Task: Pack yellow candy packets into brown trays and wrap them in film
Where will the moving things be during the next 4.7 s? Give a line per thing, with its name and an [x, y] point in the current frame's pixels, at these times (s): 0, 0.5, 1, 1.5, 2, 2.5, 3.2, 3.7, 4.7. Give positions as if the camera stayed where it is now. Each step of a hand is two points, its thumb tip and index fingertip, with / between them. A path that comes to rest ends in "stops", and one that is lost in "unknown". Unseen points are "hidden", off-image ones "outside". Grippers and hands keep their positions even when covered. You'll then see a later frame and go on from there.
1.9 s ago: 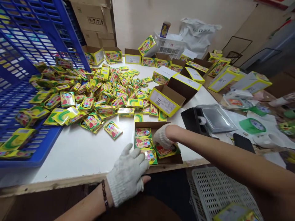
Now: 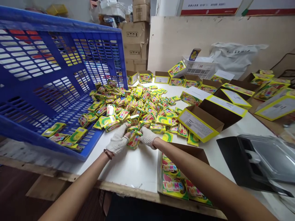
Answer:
stack of yellow candy packets: [134, 139] [132, 155] [154, 147] [192, 169] [193, 167] [191, 167] [190, 168] hidden hidden
left hand: [129, 134]/[130, 125] [133, 158]/[129, 140] [131, 152]/[132, 143] [189, 216]/[183, 186] [201, 202]/[182, 187] [206, 199]/[188, 181] [195, 181]/[177, 165] [199, 188]/[179, 170] [135, 142]/[132, 138]
right hand: [138, 140]/[139, 136] [139, 156]/[136, 147] [158, 149]/[156, 145] [197, 168]/[192, 167] [197, 166]/[193, 161] [188, 160]/[188, 157] [189, 158]/[190, 155] unknown

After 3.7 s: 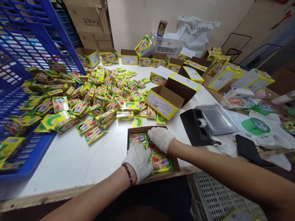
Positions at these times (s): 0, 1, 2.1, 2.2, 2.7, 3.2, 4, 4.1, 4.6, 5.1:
yellow candy packet: [95, 135] [97, 133] [136, 151] [135, 152] [135, 152] hidden hidden hidden hidden hidden
yellow candy packet: hidden hidden [111, 122] [111, 121] [126, 124] [135, 138] stops
yellow candy packet: hidden hidden hidden hidden [107, 124] [107, 124] [107, 124] [107, 124] [105, 123] [119, 134]
left hand: [161, 163]/[147, 151] [99, 138]/[96, 133] [115, 126]/[106, 119] [114, 125]/[108, 121] [126, 129]/[123, 125] [147, 171]/[136, 164] [146, 158]/[133, 151] [146, 158]/[133, 151] [121, 132]/[120, 131] [118, 139]/[120, 130]

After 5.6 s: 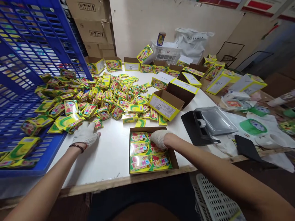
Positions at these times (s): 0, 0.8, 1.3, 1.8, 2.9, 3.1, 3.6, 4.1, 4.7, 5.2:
yellow candy packet: [96, 125] [137, 121] [154, 135] [152, 137] hidden hidden hidden hidden hidden hidden
yellow candy packet: hidden hidden hidden hidden [118, 129] [120, 130] [138, 124] [134, 138] [136, 138] [138, 137]
yellow candy packet: hidden hidden hidden hidden [113, 117] [113, 117] [113, 117] [116, 120] [148, 123] [162, 161]
left hand: [100, 131]/[95, 128] [137, 131]/[128, 116] [160, 162]/[153, 156] [147, 138]/[145, 139] [120, 128]/[115, 123] [119, 133]/[116, 128] [131, 128]/[134, 131] [117, 126]/[113, 121] [141, 139]/[138, 124] [106, 115]/[104, 111]
right hand: [163, 148]/[156, 145] [139, 129]/[139, 120] [157, 135]/[156, 134] [157, 141]/[152, 136] [145, 140]/[144, 138] [139, 147]/[140, 147] [139, 129]/[136, 124] [138, 136]/[136, 137] [146, 129]/[144, 122] [165, 159]/[161, 157]

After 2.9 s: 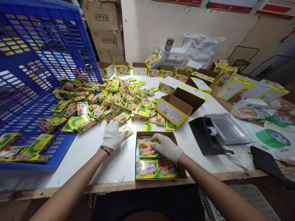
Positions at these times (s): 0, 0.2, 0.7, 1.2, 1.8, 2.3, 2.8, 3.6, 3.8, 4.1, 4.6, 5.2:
yellow candy packet: [125, 131] [127, 132] [146, 128] [141, 141] [143, 141] [144, 141] [144, 141] [144, 141] [144, 141] [144, 141] hidden hidden
yellow candy packet: [122, 118] [122, 118] [122, 118] [124, 122] [157, 127] [169, 167] [164, 168] [168, 168] stops
yellow candy packet: hidden hidden hidden hidden hidden [110, 113] [137, 132] [161, 130] [166, 147] [166, 149] [169, 149] [163, 152]
left hand: [127, 130]/[123, 125] [126, 135]/[123, 130] [140, 131]/[142, 135] [124, 128]/[120, 123] [149, 143]/[146, 128] [114, 116]/[113, 113] [134, 127]/[130, 122] [156, 136]/[150, 136] [143, 117]/[143, 114] [141, 115]/[144, 110] [146, 125]/[144, 123] [149, 129]/[146, 128]
right hand: [152, 144]/[151, 142] [145, 151]/[146, 151] [147, 132]/[144, 127] [144, 140]/[143, 140] [154, 133]/[152, 126] [172, 165]/[168, 163] [171, 173]/[167, 164] [165, 134]/[162, 133] [168, 143]/[163, 140] [172, 151]/[166, 147] [172, 148]/[168, 144] [163, 152]/[158, 144]

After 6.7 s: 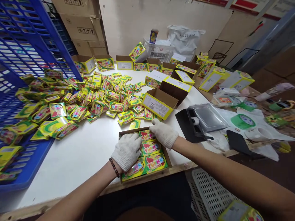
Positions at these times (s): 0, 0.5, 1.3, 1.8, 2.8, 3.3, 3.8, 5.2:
yellow candy packet: [126, 119] [126, 119] [126, 116] [128, 117] [129, 171] [129, 171] hidden hidden
yellow candy packet: hidden hidden hidden hidden [84, 138] [106, 127] [131, 170] [131, 170]
yellow candy packet: hidden hidden hidden hidden [78, 139] [96, 139] [106, 137] [125, 130]
left hand: [140, 144]/[141, 144] [160, 158]/[158, 141] [124, 115]/[125, 115] unknown
right hand: [153, 130]/[151, 131] [150, 119]/[146, 118] [132, 116]/[130, 117] [129, 117]/[127, 116] [128, 153]/[123, 149] [111, 130]/[112, 128] unknown

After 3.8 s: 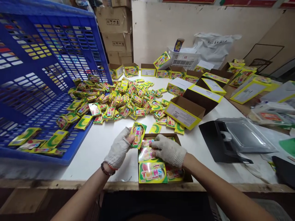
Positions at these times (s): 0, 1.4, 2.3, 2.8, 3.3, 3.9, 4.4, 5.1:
yellow candy packet: [137, 134] [151, 131] [148, 152] stops
yellow candy packet: hidden hidden hidden [123, 113] [148, 131] [146, 139] stops
left hand: [137, 134]/[138, 131] [137, 133]/[133, 123] [130, 125]/[131, 125] [123, 120]/[126, 118] [146, 131]/[146, 127] [136, 132]/[139, 128] [143, 136]/[141, 131] [141, 139]/[137, 130]

